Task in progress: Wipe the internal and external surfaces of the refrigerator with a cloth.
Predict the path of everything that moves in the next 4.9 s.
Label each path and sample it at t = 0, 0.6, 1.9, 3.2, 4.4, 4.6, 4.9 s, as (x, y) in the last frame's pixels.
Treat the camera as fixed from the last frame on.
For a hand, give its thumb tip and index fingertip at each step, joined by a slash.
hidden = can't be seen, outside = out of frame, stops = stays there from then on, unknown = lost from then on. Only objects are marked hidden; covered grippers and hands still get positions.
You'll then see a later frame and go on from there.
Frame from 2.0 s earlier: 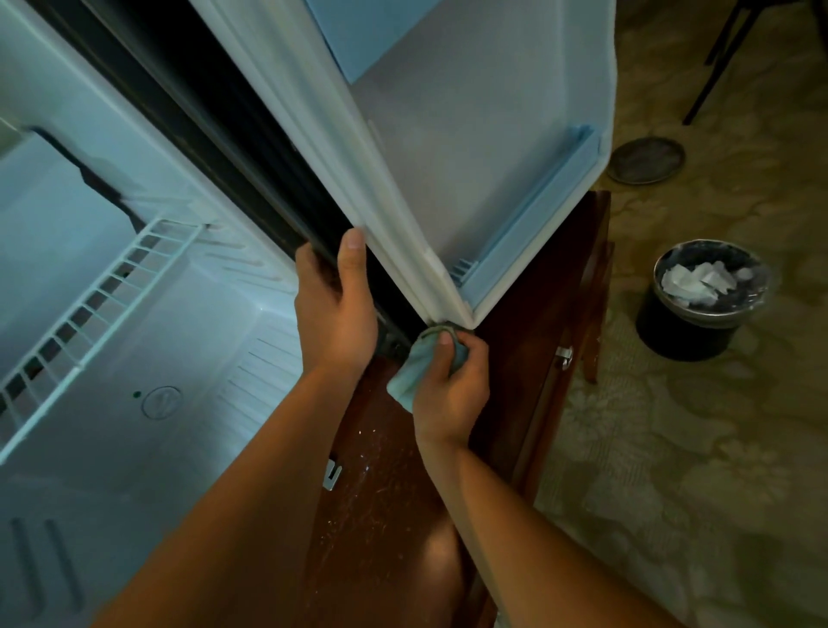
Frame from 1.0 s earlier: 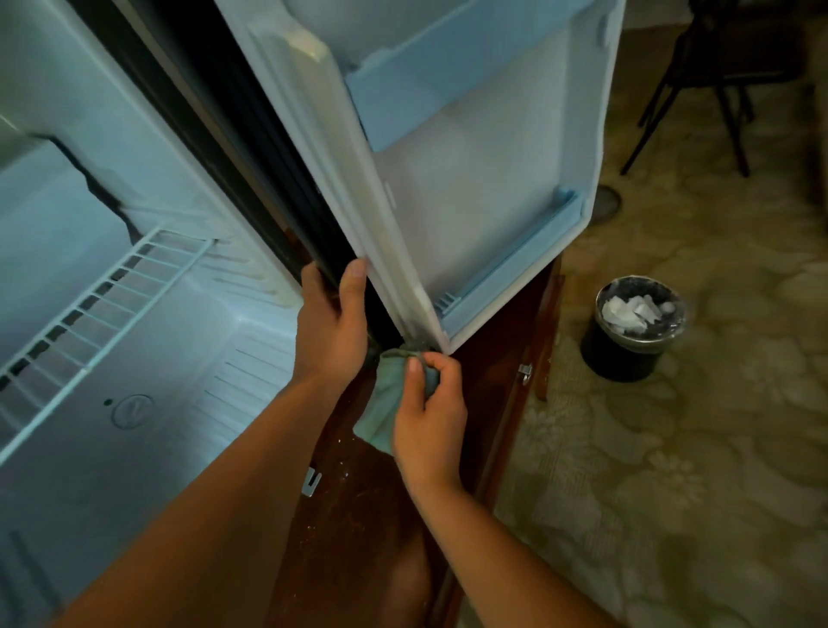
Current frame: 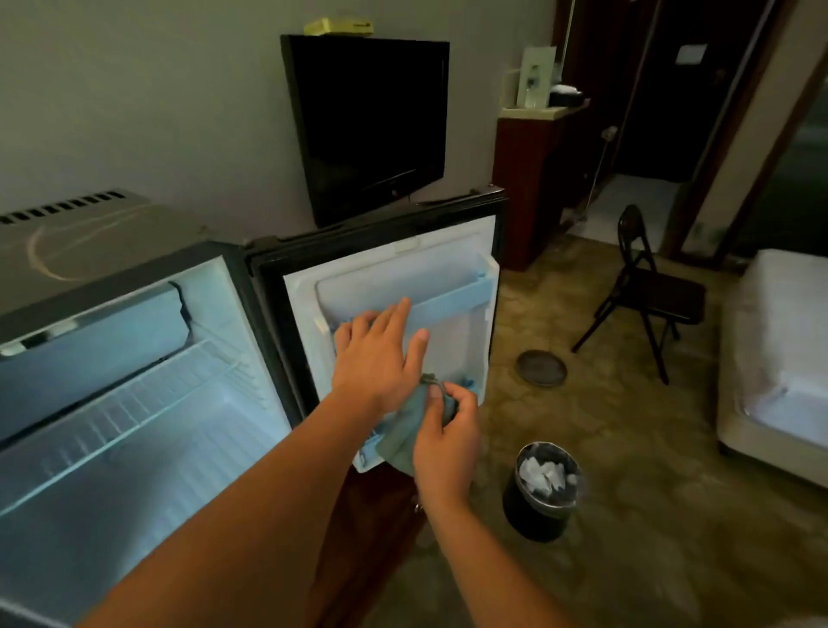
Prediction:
light blue cloth: (408, 425) (434, 438) outside (51, 319) (102, 329) (125, 321) outside
mini fridge door: (404, 324) (408, 362) (208, 529) (144, 460) stops
left hand: (421, 333)/(403, 299) (399, 351)/(392, 338) outside outside outside outside outside
right hand: (434, 383)/(434, 384) (464, 393)/(465, 391) outside (32, 269)/(46, 265) (81, 290)/(102, 284) (109, 280)/(129, 277) outside

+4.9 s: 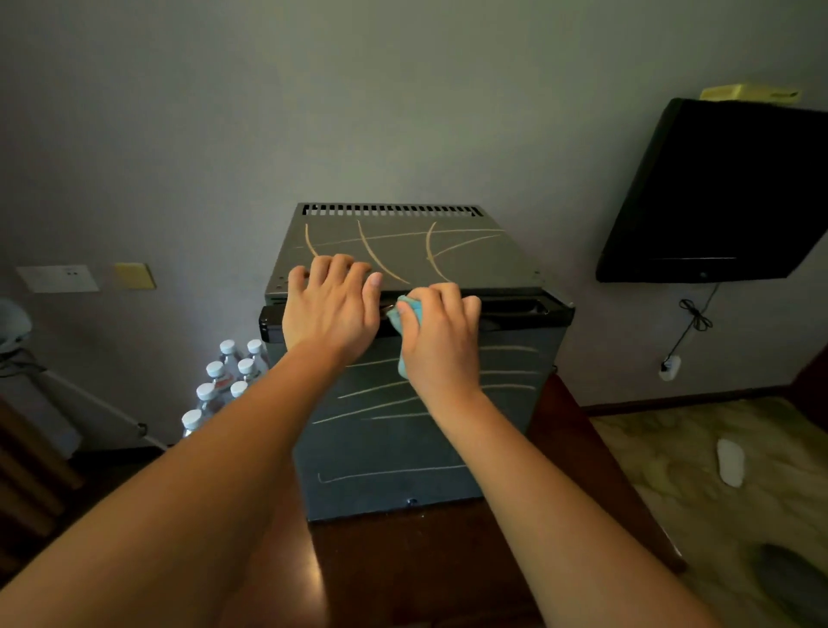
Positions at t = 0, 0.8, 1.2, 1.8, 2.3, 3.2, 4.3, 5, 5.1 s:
light blue cloth: (406, 324) (386, 362) (347, 378) (342, 371) (355, 373) (421, 356) (474, 376) (508, 369) (501, 369)
left hand: (371, 275)/(363, 278) (297, 347)/(290, 309) (309, 346)/(291, 309) (310, 338)/(294, 308) (321, 338)/(294, 309) (388, 333)/(371, 307) (416, 333)/(402, 303) (421, 335)/(401, 304) (423, 335)/(400, 303)
right hand: (404, 304)/(412, 302) (385, 348)/(401, 332) (331, 372)/(343, 365) (338, 361)/(352, 353) (352, 363)/(365, 356) (410, 351)/(422, 342) (475, 364)/(485, 357) (520, 354)/(529, 351) (509, 356)/(517, 350)

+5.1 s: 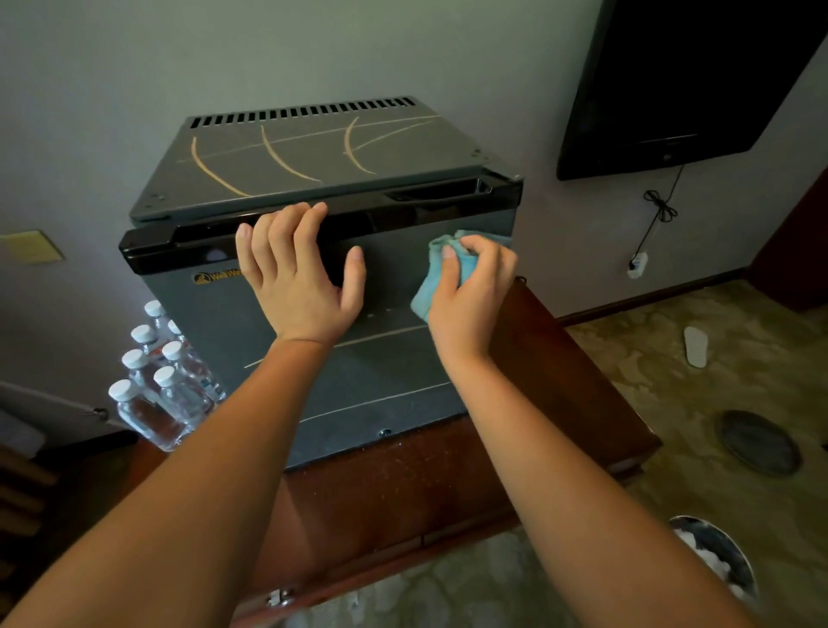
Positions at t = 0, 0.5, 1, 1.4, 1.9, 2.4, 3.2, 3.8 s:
light blue cloth: (445, 269) (447, 271) (455, 271) (466, 278) (456, 306) (445, 323) (299, 343) (264, 372)
left hand: (346, 242)/(309, 206) (350, 234)/(315, 208) (404, 242)/(377, 195) (400, 241)/(373, 198) (399, 245)/(375, 197) (393, 247)/(373, 198) (221, 325)/(162, 294) (187, 340)/(207, 318)
right hand: (452, 252)/(461, 245) (450, 257)/(460, 247) (455, 259)/(465, 250) (470, 262)/(479, 256) (452, 290)/(463, 282) (448, 305)/(459, 297) (298, 329)/(317, 323) (247, 373)/(262, 361)

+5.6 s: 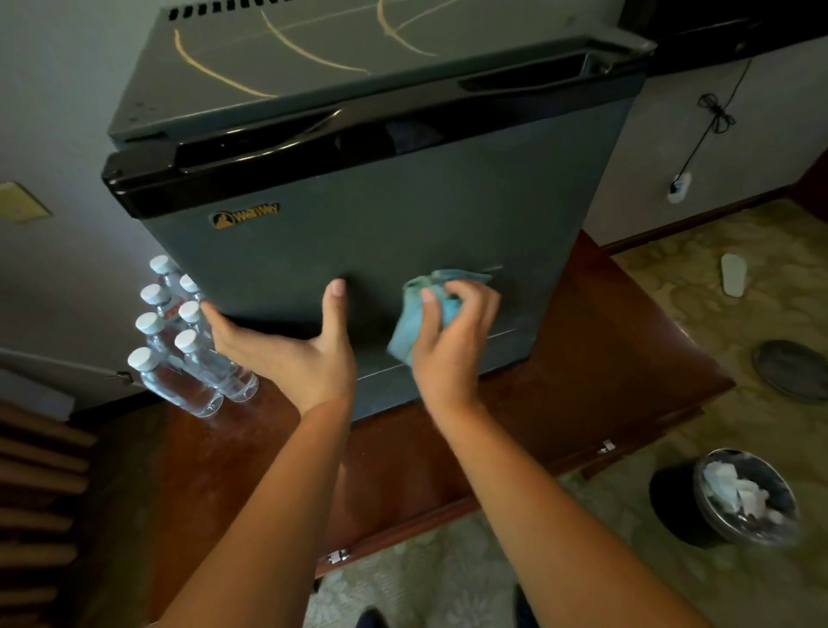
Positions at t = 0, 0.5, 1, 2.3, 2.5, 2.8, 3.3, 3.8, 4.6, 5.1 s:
light blue cloth: (427, 308) (442, 314) (436, 332) (348, 400) (320, 396) (325, 397) (342, 400) (358, 397) (421, 372) (429, 372)
right hand: (433, 293)/(447, 289) (439, 302)/(450, 290) (439, 321)/(445, 313) (338, 405)/(338, 390) (316, 407)/(313, 400) (320, 401)/(314, 396) (343, 408)/(333, 401) (365, 406)/(353, 405) (421, 380)/(414, 374) (433, 380)/(427, 373)

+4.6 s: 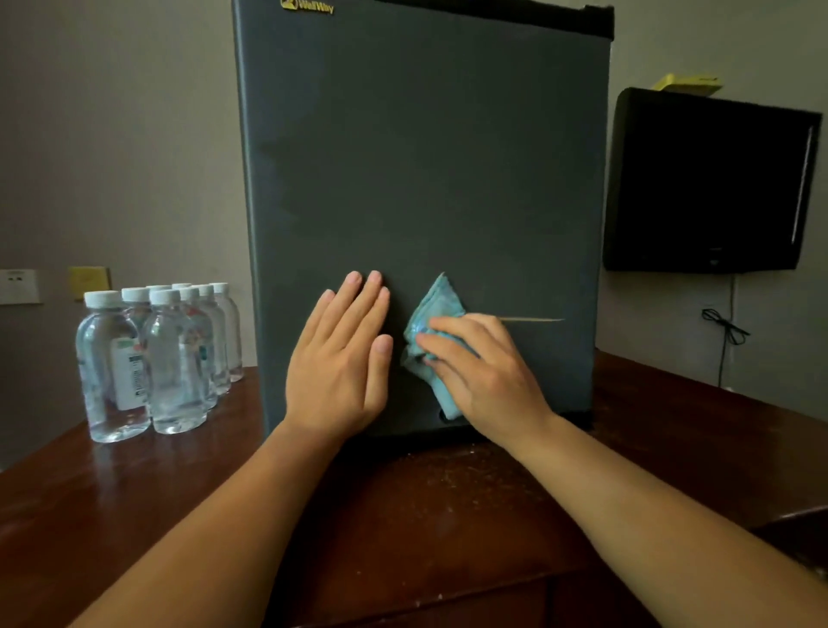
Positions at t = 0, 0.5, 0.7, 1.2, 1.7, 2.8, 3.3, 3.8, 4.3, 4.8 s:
light blue cloth: (433, 331) (445, 336) (436, 356) (475, 328) (509, 330) (488, 314) (525, 34) outside (664, 3) (593, 71)
left hand: (380, 327)/(379, 287) (380, 334)/(375, 290) (382, 334)/(377, 292) (381, 334)/(376, 292) (428, 330)/(430, 289) (431, 321)/(433, 286) (471, 21)/outside outside/(491, 17) outside/(575, 19) (594, 19)/(585, 35)
right hand: (433, 351)/(423, 334) (450, 356)/(442, 335) (442, 381)/(430, 361) (471, 345)/(470, 321) (512, 324)/(528, 307) (485, 315)/(493, 297) (533, 30)/(542, 16) outside outside (593, 66)/(590, 68)

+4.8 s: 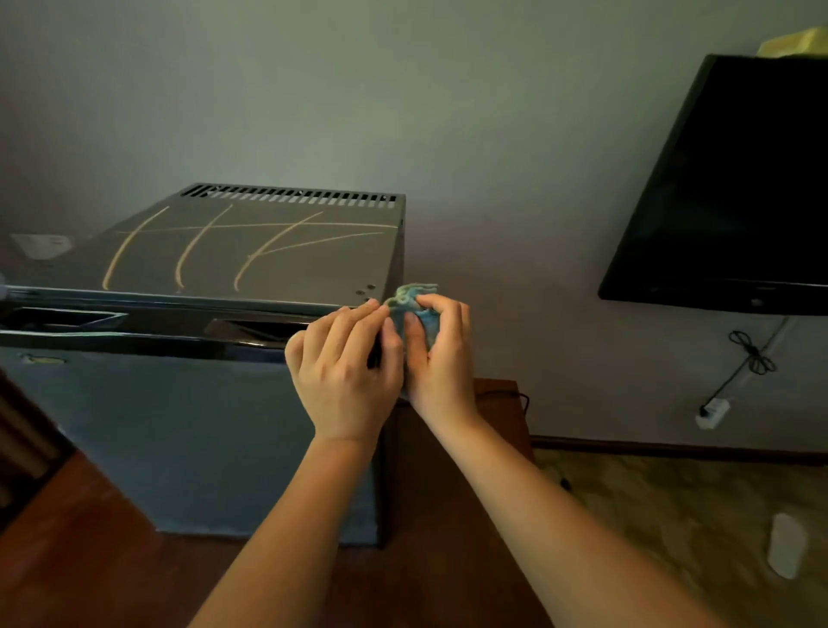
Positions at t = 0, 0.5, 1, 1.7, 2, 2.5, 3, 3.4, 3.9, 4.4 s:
light blue cloth: (414, 319) (407, 326) (403, 335) (399, 340) (429, 335) (406, 314) (401, 326) (399, 326) (397, 326) (403, 275)
left hand: (378, 314)/(380, 311) (381, 313)/(372, 305) (378, 309)/(369, 305) (377, 314)/(364, 309) (397, 332)/(368, 310) (383, 310)/(366, 283) (386, 309)/(370, 283) (388, 310)/(371, 283) (392, 312)/(371, 288) (405, 281)/(380, 264)
right hand: (412, 316)/(421, 303) (408, 321)/(411, 307) (405, 319)/(403, 306) (398, 320)/(393, 310) (425, 316)/(423, 306) (406, 299)/(399, 287) (399, 316)/(393, 305) (399, 328)/(393, 312) (397, 328)/(390, 312) (404, 262)/(400, 255)

